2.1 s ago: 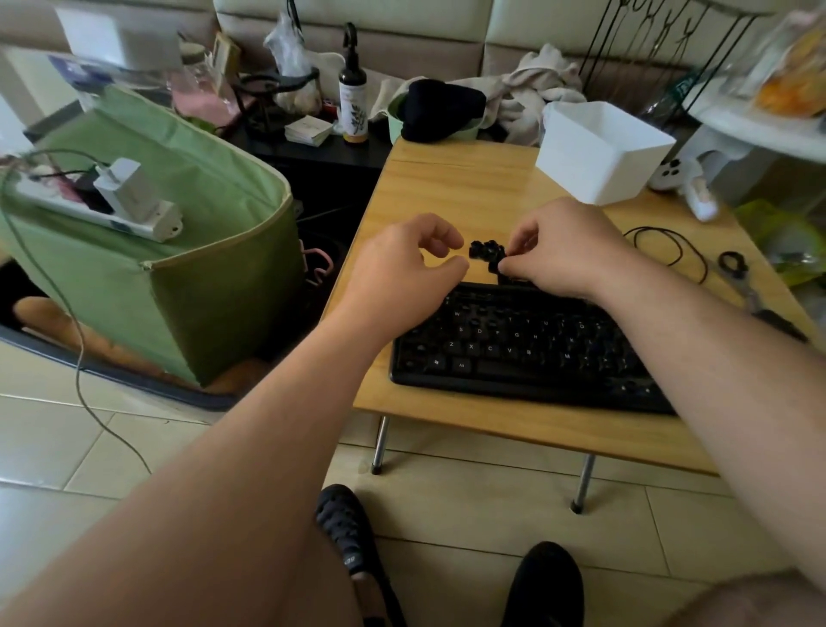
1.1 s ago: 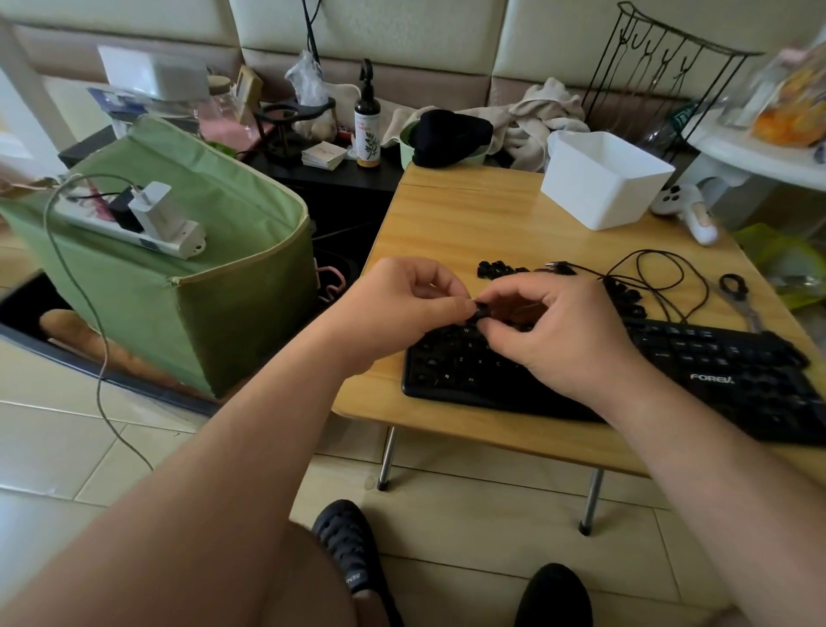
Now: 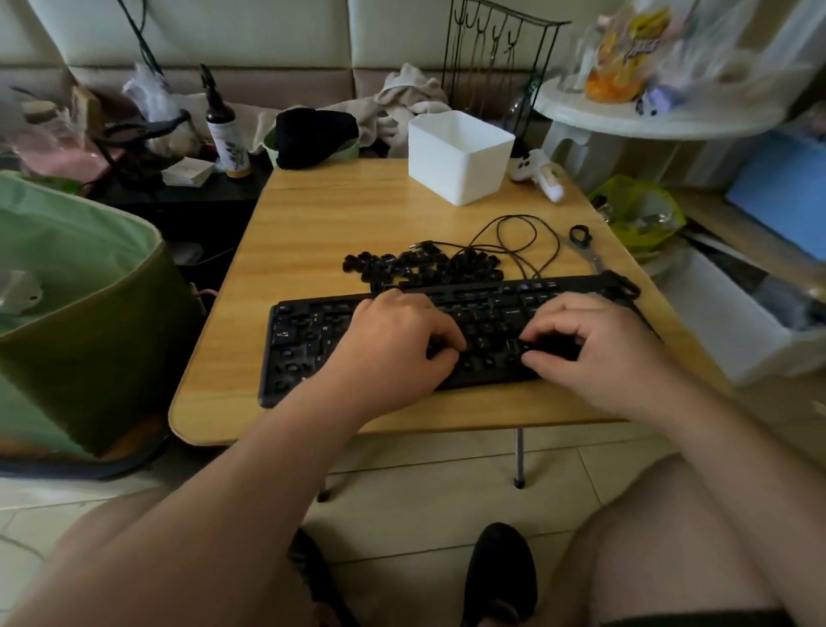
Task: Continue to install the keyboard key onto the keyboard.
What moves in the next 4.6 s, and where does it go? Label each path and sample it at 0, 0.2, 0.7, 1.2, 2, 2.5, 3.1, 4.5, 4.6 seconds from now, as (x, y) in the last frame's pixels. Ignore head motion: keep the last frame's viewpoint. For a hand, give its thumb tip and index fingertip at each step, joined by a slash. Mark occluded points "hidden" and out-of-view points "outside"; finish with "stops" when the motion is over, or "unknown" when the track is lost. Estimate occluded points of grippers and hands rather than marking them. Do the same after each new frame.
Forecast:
small black keycap: (521, 348) (480, 355) (532, 329) (483, 353) (469, 358) (478, 352) (469, 352) stops
left hand: (455, 344)/(469, 341) (432, 336)/(461, 329) (458, 350)/(478, 344) (451, 340)/(468, 335) (467, 348)/(466, 341) (456, 351)/(452, 341) (474, 352)/(465, 335) stops
right hand: (523, 361)/(518, 342) (482, 365)/(473, 342) (531, 337)/(530, 320) (482, 360)/(474, 339) (466, 363)/(472, 369) (478, 352)/(479, 349) (470, 354)/(471, 344) (472, 355)/(460, 339) (474, 353)/(459, 339)

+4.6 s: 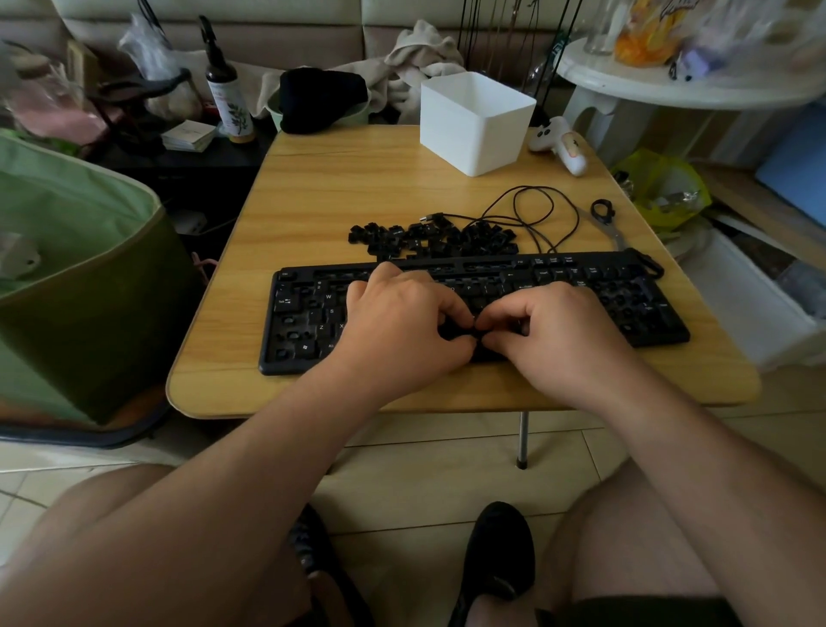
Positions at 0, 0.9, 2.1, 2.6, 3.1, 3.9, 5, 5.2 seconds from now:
wide black keycap: hidden hidden (446, 231) (448, 219) (430, 203) (506, 226) (641, 319) (664, 294)
left hand: (479, 330)/(476, 311) (468, 326)/(465, 329) (447, 238)/(442, 236) (440, 220)/(437, 212) (424, 231)/(416, 203) (479, 233)/(486, 222) (611, 346)/(615, 337) (613, 342)/(618, 340)
right hand: (484, 332)/(468, 317) (482, 334)/(467, 337) (453, 239)/(444, 233) (441, 233)/(439, 204) (430, 222)/(430, 193) (507, 241)/(501, 217) (634, 327)/(634, 309) (659, 298)/(659, 284)

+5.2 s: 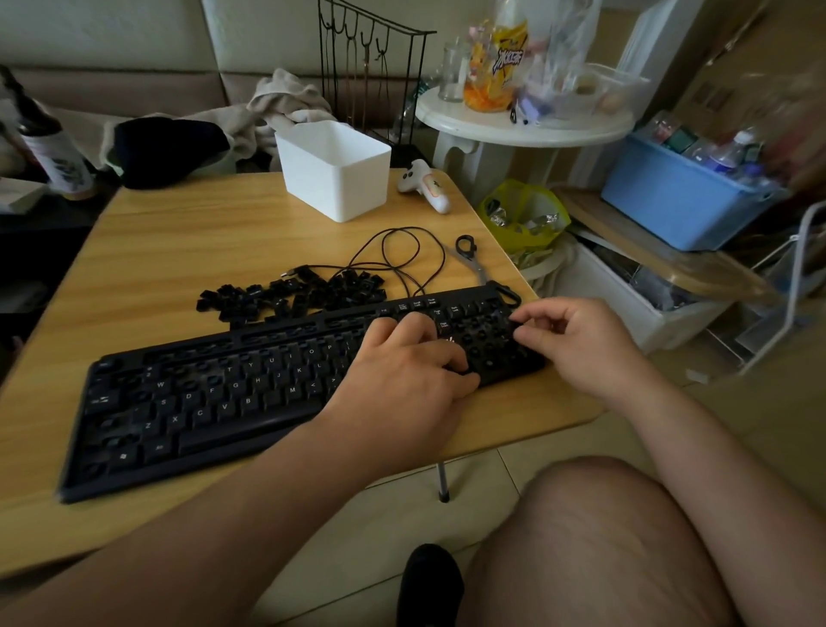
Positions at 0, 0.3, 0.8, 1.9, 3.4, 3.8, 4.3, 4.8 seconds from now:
wide black keycap: (514, 327) (493, 355) (490, 357) hidden hidden hidden hidden hidden
small black keycap: hidden hidden hidden (356, 286) (356, 273) (358, 279) (415, 300) (492, 339)
left hand: (468, 386)/(478, 380) (459, 388)/(469, 380) (467, 395)/(482, 365) (322, 290)/(338, 281) (346, 274)/(354, 257) (345, 280)/(337, 256) (404, 296)/(398, 274) (446, 346)/(463, 334)
right hand: (512, 330)/(508, 319) (490, 361)/(484, 345) (486, 362)/(482, 352) (350, 288)/(366, 294) (358, 287)/(352, 256) (366, 291)/(342, 259) (418, 311)/(401, 292) (494, 349)/(479, 333)

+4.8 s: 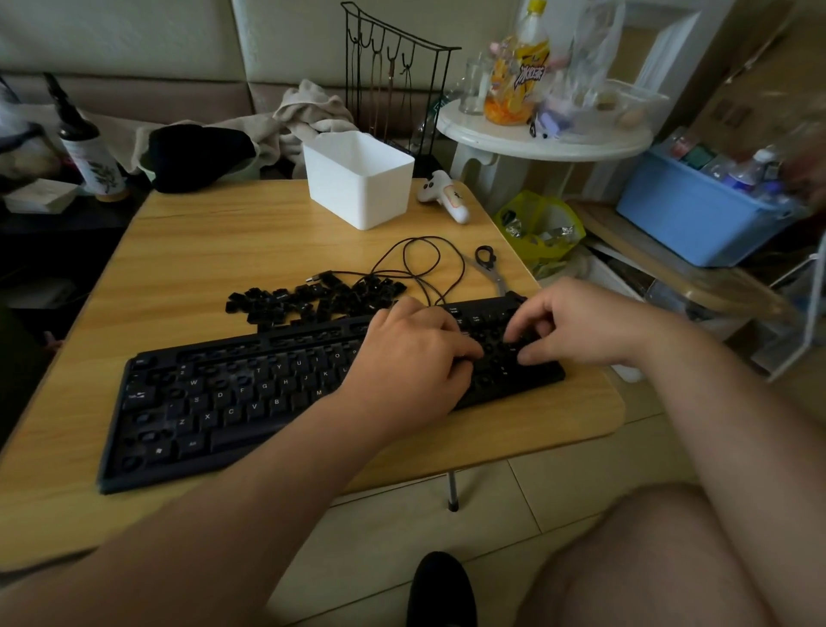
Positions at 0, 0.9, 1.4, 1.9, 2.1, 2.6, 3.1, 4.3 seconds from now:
small black keycap: (514, 349) (501, 359) (496, 359) hidden hidden hidden hidden hidden
small black keycap: hidden hidden hidden hidden (391, 295) (398, 285) (408, 272) (451, 299)
left hand: (470, 355)/(486, 344) (485, 375)/(494, 353) (491, 373)/(497, 356) (431, 319)/(438, 315) (368, 288)/(382, 280) (380, 289)/(387, 271) (405, 282)/(399, 262) (448, 298)/(437, 288)
right hand: (516, 359)/(502, 343) (502, 368)/(491, 358) (500, 359)/(491, 359) (441, 307)/(439, 308) (391, 294)/(399, 298) (410, 275)/(415, 280) (416, 269)/(412, 264) (456, 303)/(439, 289)

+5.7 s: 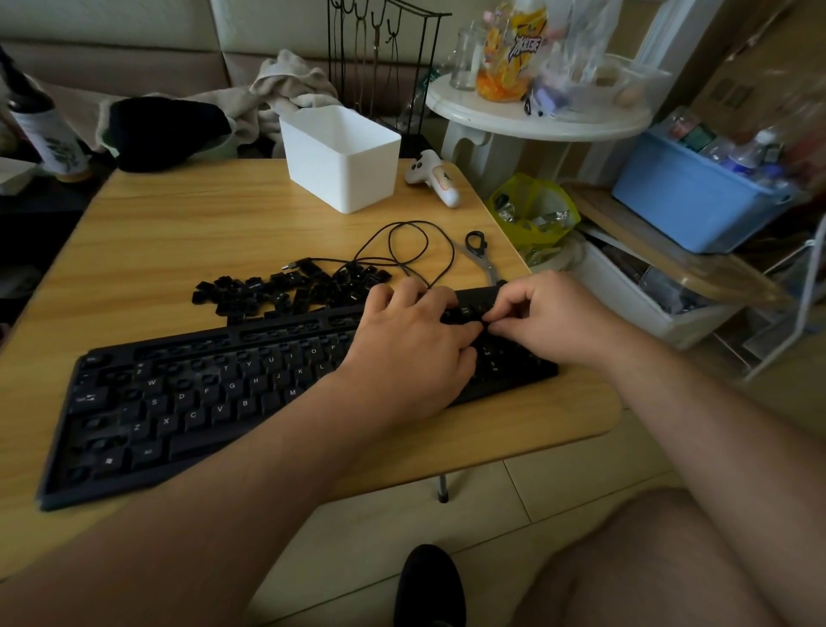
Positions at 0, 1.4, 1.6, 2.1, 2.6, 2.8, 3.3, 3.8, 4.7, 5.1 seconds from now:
left hand: (473, 342)/(475, 325) (463, 340)/(457, 355) (463, 342)/(458, 356) (462, 343)/(469, 350) stops
right hand: (487, 326)/(485, 327) (475, 343)/(488, 338) (477, 341)/(491, 337) (482, 338)/(489, 336) (478, 341)/(489, 338) (480, 342)/(489, 338) (476, 342)/(489, 340) (483, 334)/(493, 328) (480, 344)/(487, 332) (477, 340)/(492, 336)

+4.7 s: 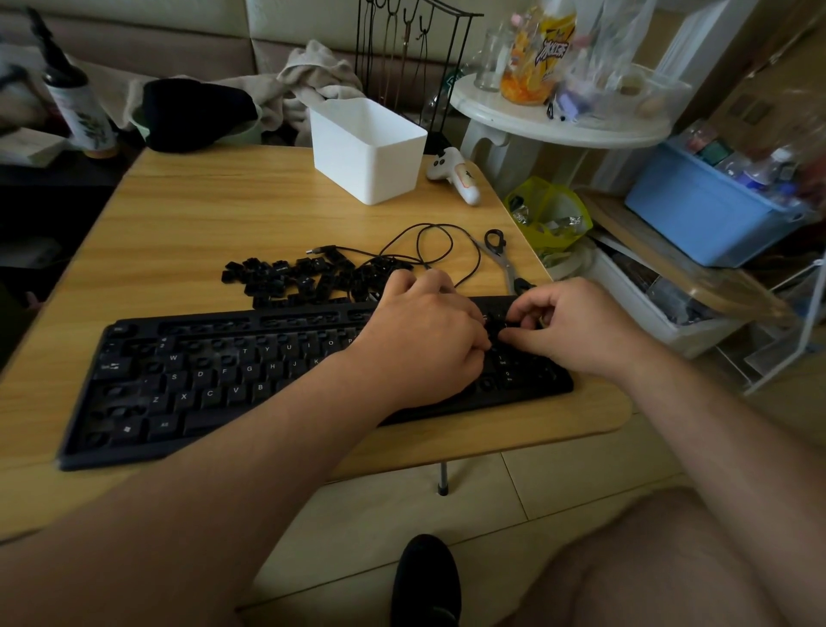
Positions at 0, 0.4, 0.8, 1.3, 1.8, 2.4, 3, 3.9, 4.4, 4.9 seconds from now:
small black keycap: (503, 326) (501, 327) (496, 327) hidden hidden (507, 327) (524, 314) (523, 333) (518, 309) (517, 303)
left hand: (483, 339)/(490, 342) (483, 343)/(487, 345) (479, 347)/(486, 347) (478, 350)/(480, 348) (476, 352)/(485, 347) (480, 357)/(496, 344) (480, 358)/(498, 343) (483, 358)/(501, 344) (525, 321)/(515, 286) (508, 309)/(509, 291)
right hand: (498, 338)/(506, 327) (496, 334)/(510, 330) (504, 321)/(513, 326) (508, 311)/(499, 305) (501, 314)/(500, 323) (509, 330)/(504, 324) (523, 312)/(516, 311) (518, 331)/(517, 325) (522, 322)/(508, 311) (528, 320)/(522, 290)

